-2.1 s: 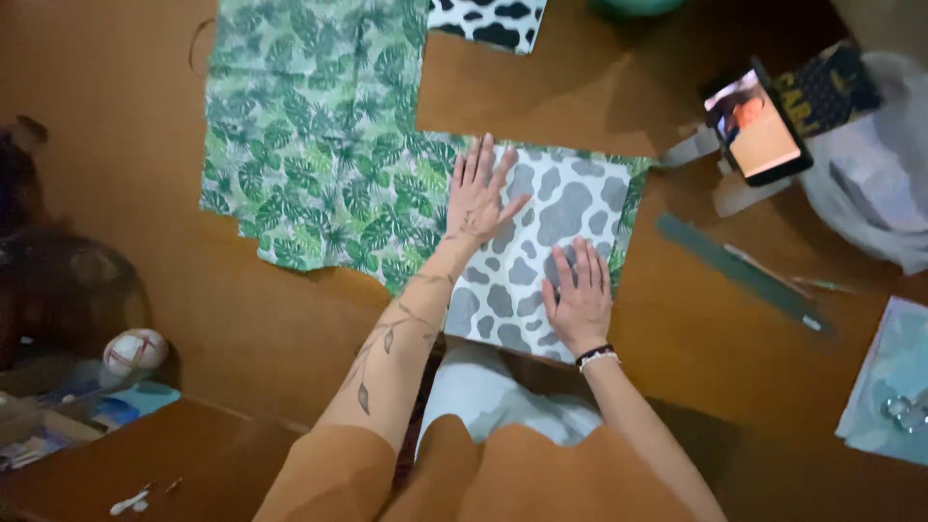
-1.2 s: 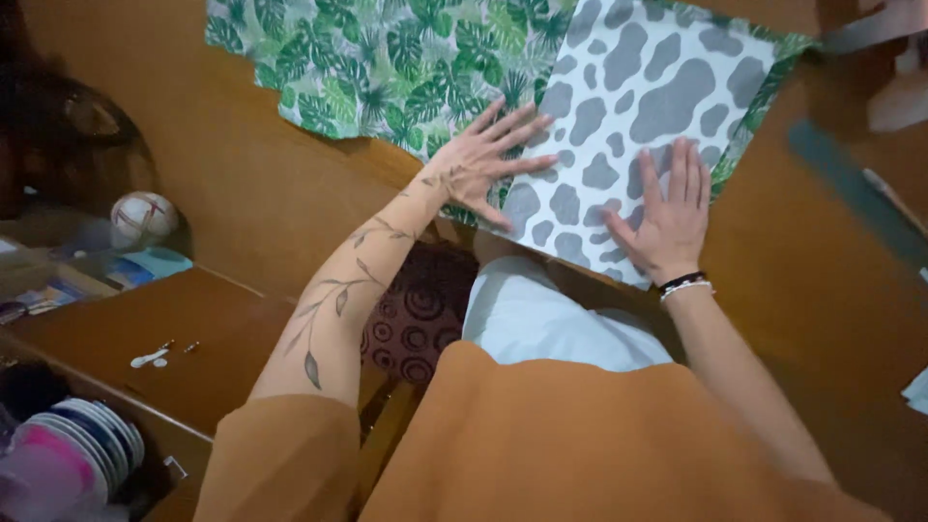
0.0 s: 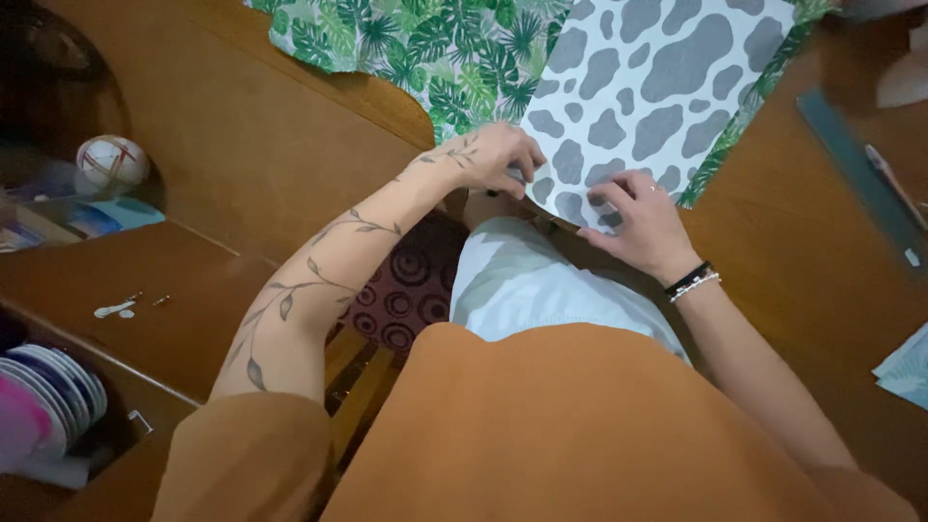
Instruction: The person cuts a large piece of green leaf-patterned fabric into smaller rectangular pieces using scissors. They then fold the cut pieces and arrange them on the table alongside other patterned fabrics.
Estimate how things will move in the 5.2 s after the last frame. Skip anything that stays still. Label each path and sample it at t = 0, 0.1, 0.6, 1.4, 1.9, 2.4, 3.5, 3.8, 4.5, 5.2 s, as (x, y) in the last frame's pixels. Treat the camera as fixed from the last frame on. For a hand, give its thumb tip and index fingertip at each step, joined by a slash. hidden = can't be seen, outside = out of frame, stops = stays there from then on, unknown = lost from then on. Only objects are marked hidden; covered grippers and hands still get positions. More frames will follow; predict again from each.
grey and white cow-print fabric: (652, 84) (652, 85) (648, 93) (646, 103) stops
left hand: (522, 195)/(529, 182) (523, 188)/(530, 180) (529, 175)/(539, 173) (493, 185)/(528, 166) (618, 196)/(639, 145) (576, 122)/(574, 72) (548, 84)/(534, 75) (548, 82)/(534, 73) (549, 83)/(534, 72) (500, 184)/(536, 152)
right hand: (585, 232)/(591, 193) (586, 232)/(591, 194) (588, 231)/(592, 194) (652, 249)/(650, 201) (712, 200)/(717, 186) (732, 142)/(751, 133) (703, 126)/(730, 116) (703, 125)/(731, 114) (703, 125)/(733, 113) (597, 200)/(630, 156)

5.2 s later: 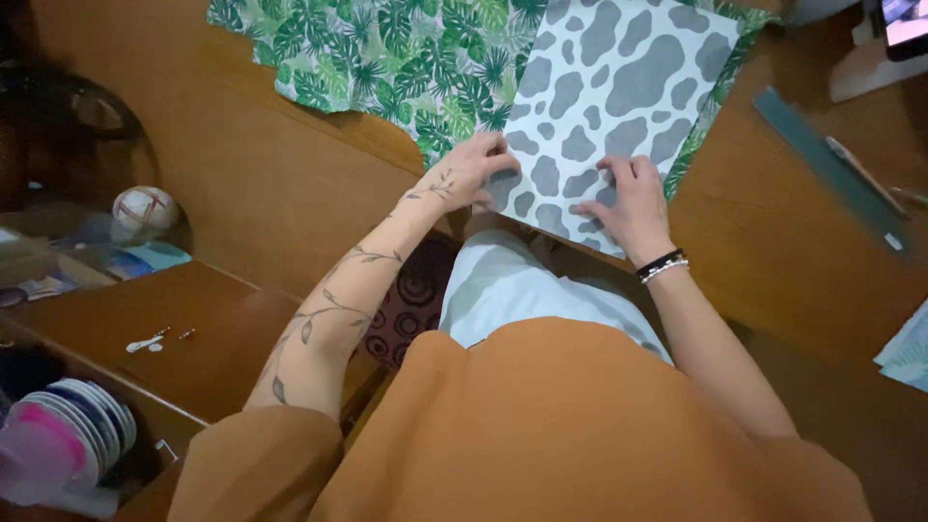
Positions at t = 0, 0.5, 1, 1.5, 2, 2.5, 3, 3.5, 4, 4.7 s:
translucent teal ruler: (832, 173) (832, 173) (832, 173) (815, 165) (810, 168) (814, 168) (812, 162) (669, 163) (668, 134) (680, 123)
orange pen with clear cap: (866, 177) (866, 177) (866, 177) (866, 177) (853, 184) (856, 179) (847, 188) (691, 168) (765, 200) (769, 212)
left hand: (488, 202)/(517, 171) (506, 199)/(519, 170) (640, 195)/(664, 162) (638, 164)/(657, 112) (603, 78)/(607, 42) (616, 94)/(624, 23) (629, 107)/(627, 27) (649, 148)/(671, 105) (652, 190)/(714, 79) (670, 186)/(716, 73)
right hand: (576, 210)/(602, 168) (671, 205)/(688, 187) (720, 221)/(726, 212) (843, 224)/(894, 201) (849, 228)/(883, 211) (835, 214)/(866, 191) (818, 223)/(848, 214) (652, 193)/(668, 193) (723, 212)/(739, 203) (732, 219)/(738, 218)

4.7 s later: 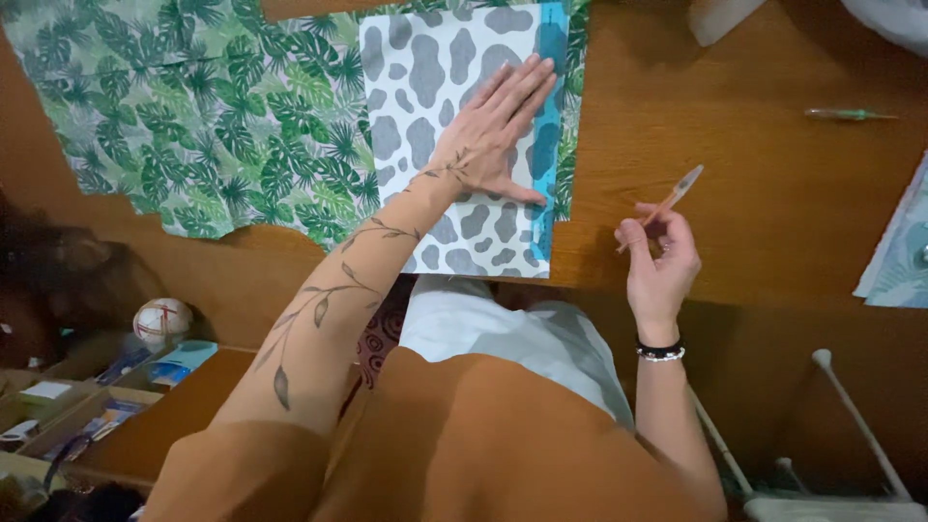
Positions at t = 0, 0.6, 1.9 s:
orange pen with clear cap: (663, 207) (683, 217) (624, 252)
right hand: (632, 220)/(638, 217) (643, 218)/(657, 213) (602, 240)/(606, 235)

